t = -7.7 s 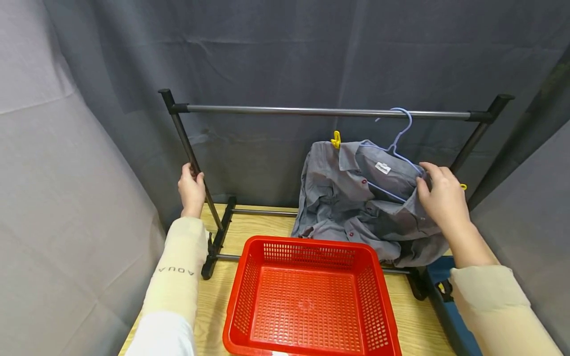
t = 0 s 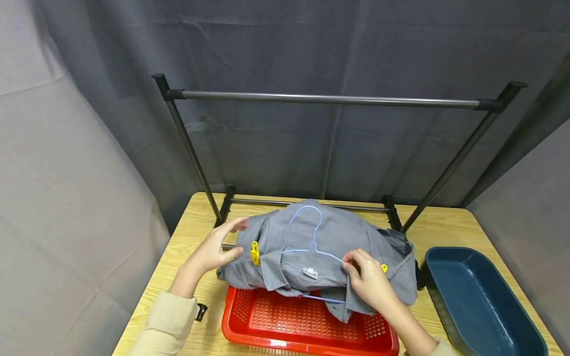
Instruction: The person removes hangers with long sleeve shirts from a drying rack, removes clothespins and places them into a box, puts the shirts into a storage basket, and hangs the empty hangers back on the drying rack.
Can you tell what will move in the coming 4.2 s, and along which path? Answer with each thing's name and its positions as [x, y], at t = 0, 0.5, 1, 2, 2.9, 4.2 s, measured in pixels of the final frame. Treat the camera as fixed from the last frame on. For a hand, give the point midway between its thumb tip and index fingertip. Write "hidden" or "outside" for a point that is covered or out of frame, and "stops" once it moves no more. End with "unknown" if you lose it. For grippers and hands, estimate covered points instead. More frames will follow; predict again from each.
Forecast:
left hand: [256, 232] [252, 262] stops

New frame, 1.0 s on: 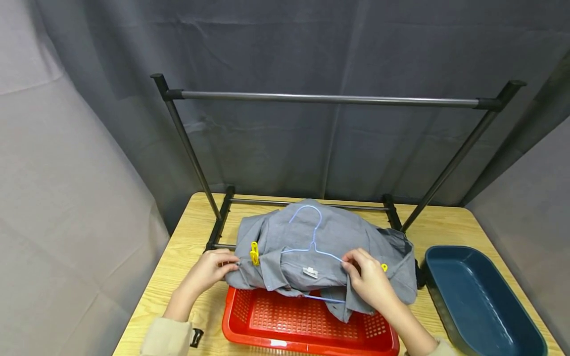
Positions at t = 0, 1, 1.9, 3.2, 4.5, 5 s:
yellow clothespin: [384, 267] [384, 267] [379, 275] [383, 273] [425, 242] [467, 241]

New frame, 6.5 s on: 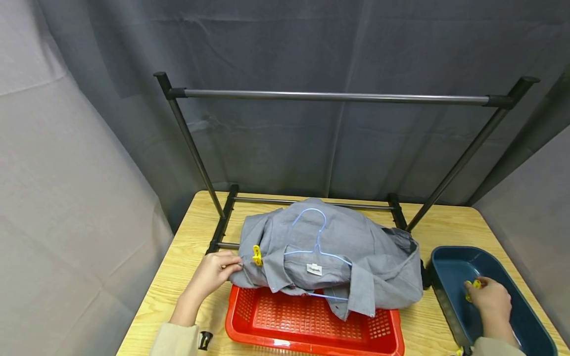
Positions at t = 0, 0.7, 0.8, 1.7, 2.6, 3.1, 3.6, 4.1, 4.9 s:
yellow clothespin: [473, 289] [465, 291] [461, 291] [458, 292] [461, 297] stops
right hand: [478, 279] [467, 287] [465, 288] [467, 286] [458, 232] [395, 225] [348, 228] [314, 234] [272, 249]

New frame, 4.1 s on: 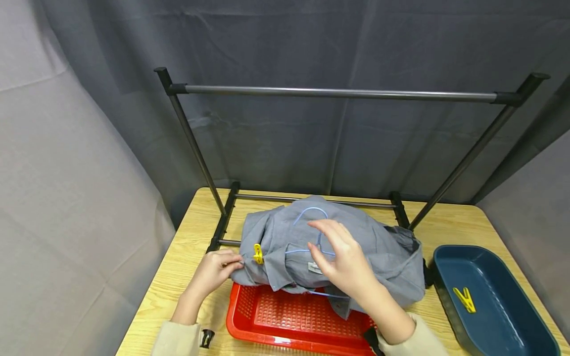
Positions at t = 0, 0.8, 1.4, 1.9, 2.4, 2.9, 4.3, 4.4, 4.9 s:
yellow clothespin: [258, 254] [258, 254] [258, 254] [257, 254] [259, 255] [263, 254] [298, 247] [311, 242] [369, 224]
right hand: [316, 233] [273, 248] [265, 249] [263, 253] [265, 254] [269, 252] [307, 245] [320, 240] [381, 224]

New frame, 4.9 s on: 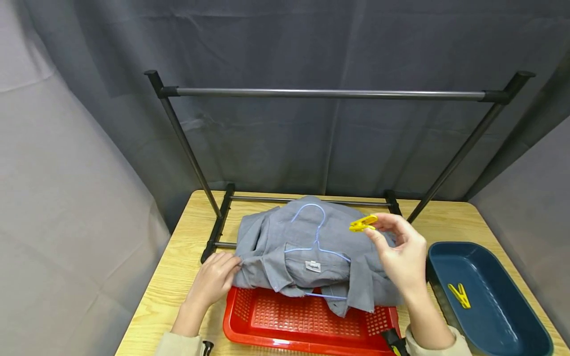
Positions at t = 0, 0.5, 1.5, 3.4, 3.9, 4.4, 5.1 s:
yellow clothespin: [363, 223] [417, 219] [483, 253] hidden hidden [465, 322] [465, 322]
right hand: [375, 222] [429, 218] [486, 248] unknown

